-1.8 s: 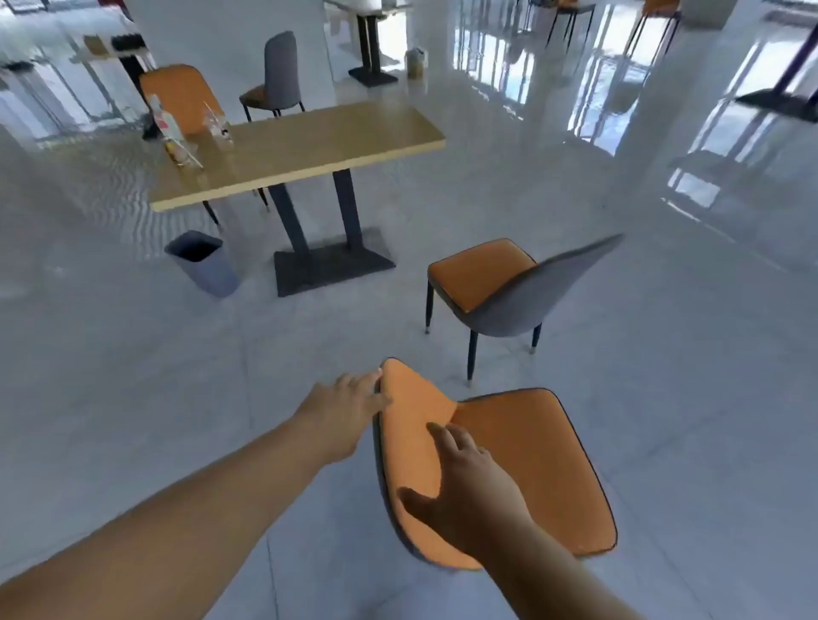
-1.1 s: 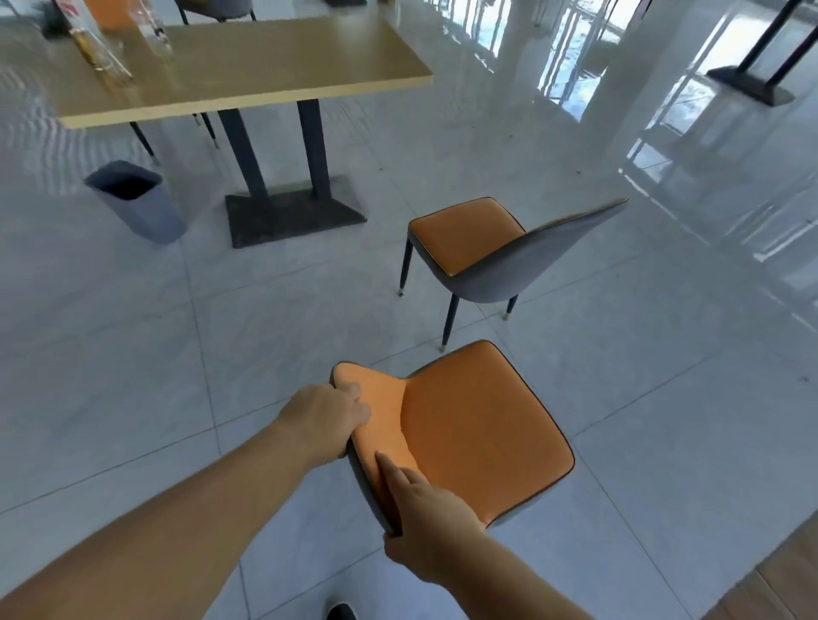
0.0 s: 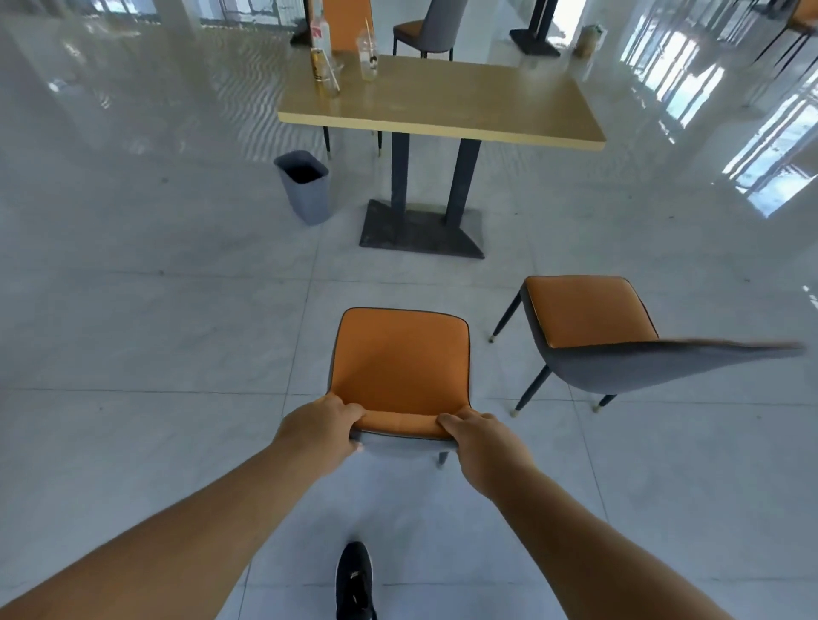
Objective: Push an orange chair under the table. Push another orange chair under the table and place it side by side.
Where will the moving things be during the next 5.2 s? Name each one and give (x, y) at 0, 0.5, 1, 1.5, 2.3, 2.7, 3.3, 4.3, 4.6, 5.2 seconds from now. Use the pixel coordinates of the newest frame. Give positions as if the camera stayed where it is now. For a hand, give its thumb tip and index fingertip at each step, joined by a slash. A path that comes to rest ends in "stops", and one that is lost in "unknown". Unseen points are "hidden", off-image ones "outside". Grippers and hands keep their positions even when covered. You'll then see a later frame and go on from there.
orange chair with gray back: (400, 380) (387, 267) (388, 204) (390, 185) (414, 207) (414, 207) (414, 207) (414, 207) (414, 207) (419, 173)
orange chair with gray back: (607, 339) (607, 339) (607, 339) (607, 339) (607, 339) (607, 339) (603, 337) (559, 252) (543, 214) (543, 191)
left hand: (365, 439)/(361, 416) (366, 284)/(362, 274) (366, 198)/(364, 191) (368, 160)/(366, 155) (679, 247)/(665, 222) (761, 339)/(740, 310) (745, 355)/(705, 340) (601, 236)/(602, 227) (563, 198)/(567, 191) (497, 179)/(493, 170)
right hand: (463, 440)/(438, 420) (438, 279)/(422, 275) (426, 197)/(415, 194) (425, 168)/(416, 164) (731, 266)/(760, 238) (786, 353)/(806, 314) (760, 361)/(737, 338) (631, 241)/(619, 236) (595, 203)/(584, 201) (554, 189)/(550, 185)

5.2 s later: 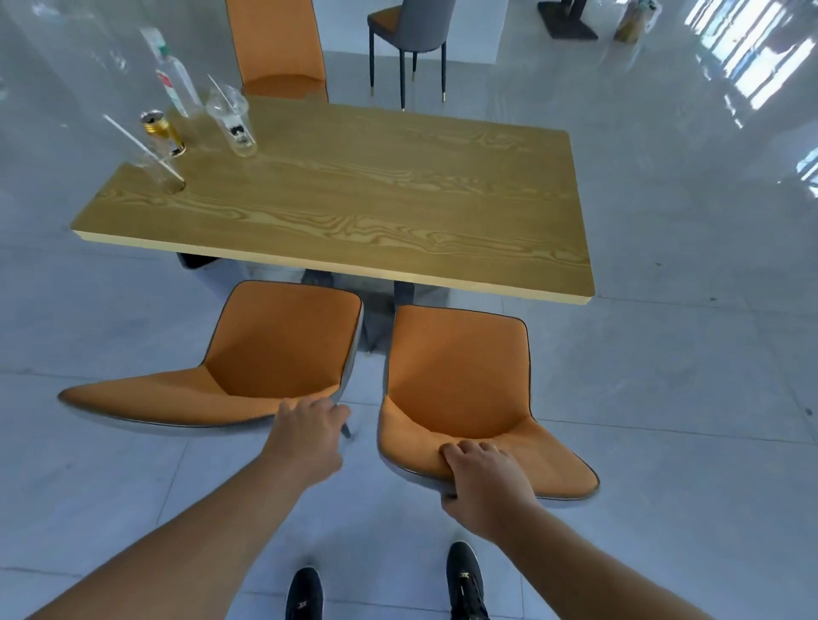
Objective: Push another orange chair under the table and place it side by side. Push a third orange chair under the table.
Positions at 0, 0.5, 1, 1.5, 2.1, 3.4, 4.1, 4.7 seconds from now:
orange chair with gray back: (262, 358) (243, 358) (237, 363) (237, 353) stops
orange chair with gray back: (467, 396) (450, 394) (419, 393) (435, 409) stops
left hand: (342, 448)/(347, 413) (235, 435)/(233, 425) (236, 451)/(231, 442) (387, 285)/(372, 233) unknown
right hand: (441, 488)/(444, 457) (399, 456)/(395, 451) (353, 455)/(349, 452) (435, 283)/(479, 251) unknown

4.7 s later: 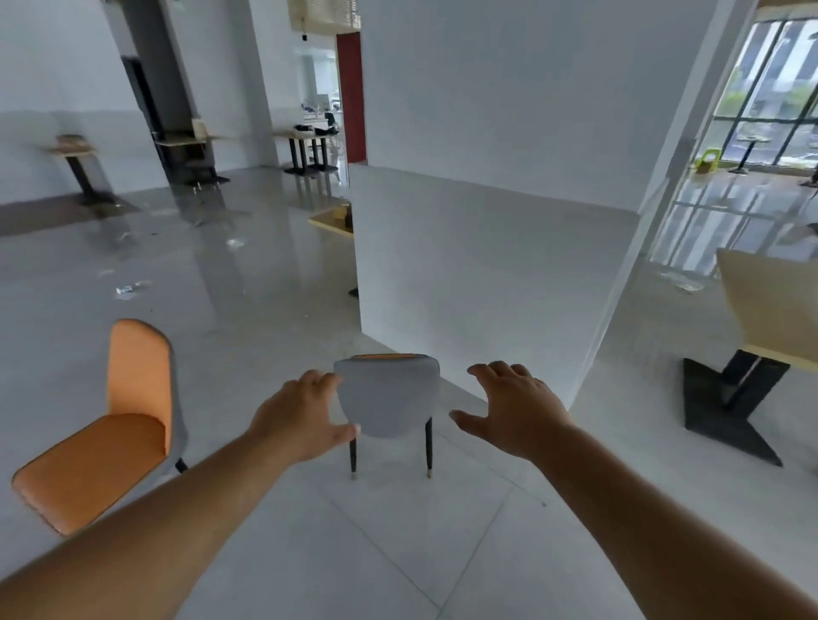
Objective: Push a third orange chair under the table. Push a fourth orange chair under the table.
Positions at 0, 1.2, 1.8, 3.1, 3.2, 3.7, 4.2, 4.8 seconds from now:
orange chair with gray back: (387, 394) (385, 389) (293, 478) outside outside outside outside outside
left hand: (362, 425)/(337, 373) (367, 377)/(362, 370) (331, 454)/(322, 458) outside outside outside (76, 373)/(44, 391) (166, 341)/(151, 350)
right hand: (449, 411)/(471, 370) (411, 373)/(408, 368) (350, 410)/(341, 408) outside outside outside (85, 356)/(66, 352) (143, 324)/(129, 335)

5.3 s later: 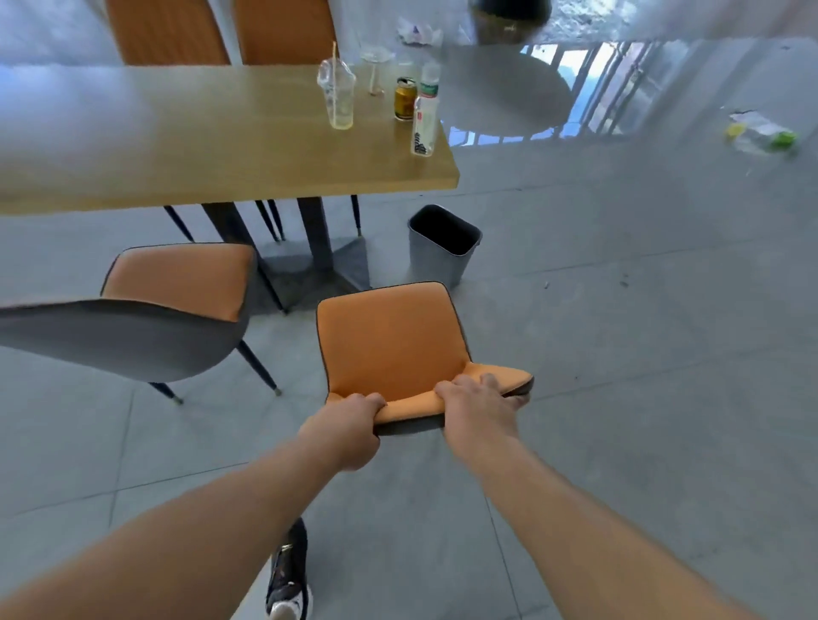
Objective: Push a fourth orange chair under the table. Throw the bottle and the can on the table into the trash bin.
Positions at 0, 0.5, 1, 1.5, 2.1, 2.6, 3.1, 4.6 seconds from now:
orange chair with gray back: (153, 313) (153, 313) (123, 291) (127, 290) (238, 177) stops
orange chair with gray back: (399, 358) (325, 283) (318, 279) (308, 277) (353, 256) stops
left hand: (368, 428)/(389, 417) (250, 304)/(268, 295) (124, 303)/(122, 304) (155, 304)/(149, 308) outside outside (451, 27)/(404, 25) (443, 71)/(437, 88)
right hand: (468, 412)/(443, 406) (333, 287)/(318, 286) (245, 298)/(244, 289) (238, 304)/(239, 301) outside outside outside (427, 88)/(401, 85)

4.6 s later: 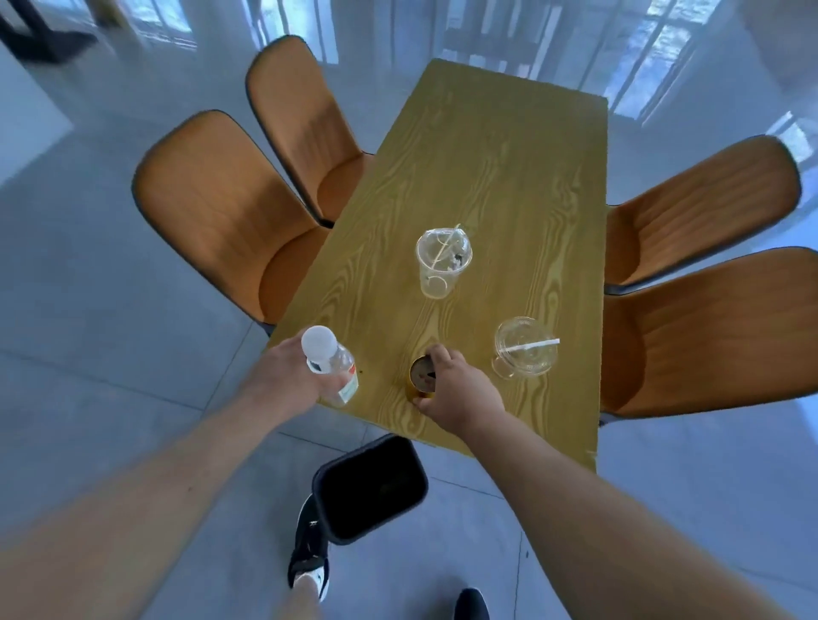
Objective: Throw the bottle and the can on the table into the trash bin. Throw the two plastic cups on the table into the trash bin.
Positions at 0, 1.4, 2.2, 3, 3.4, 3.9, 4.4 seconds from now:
plastic bottle with white cap: (330, 364) (316, 495) (359, 478) (359, 478) hidden hidden hidden
gold drink can: (424, 376) (393, 473) hidden hidden hidden hidden hidden
clear plastic cup with domed lid: (442, 261) (442, 261) (442, 261) (430, 304) (327, 475) (315, 495) (332, 495)
clear plastic cup with flat lid: (523, 349) (523, 349) (523, 349) (497, 368) (407, 503) (397, 484) (391, 485)
left hand: (353, 371)/(331, 352) (338, 503)/(309, 480) (451, 326)/(403, 271) (449, 325)/(417, 282) (351, 519)/(308, 450) (335, 528)/(294, 477) (352, 519)/(313, 477)
right hand: (419, 400)/(431, 353) (386, 494)/(401, 457) (525, 381)/(581, 338) (482, 398)/(508, 334) (386, 564)/(411, 465) (377, 526)/(400, 454) (377, 509)/(401, 457)

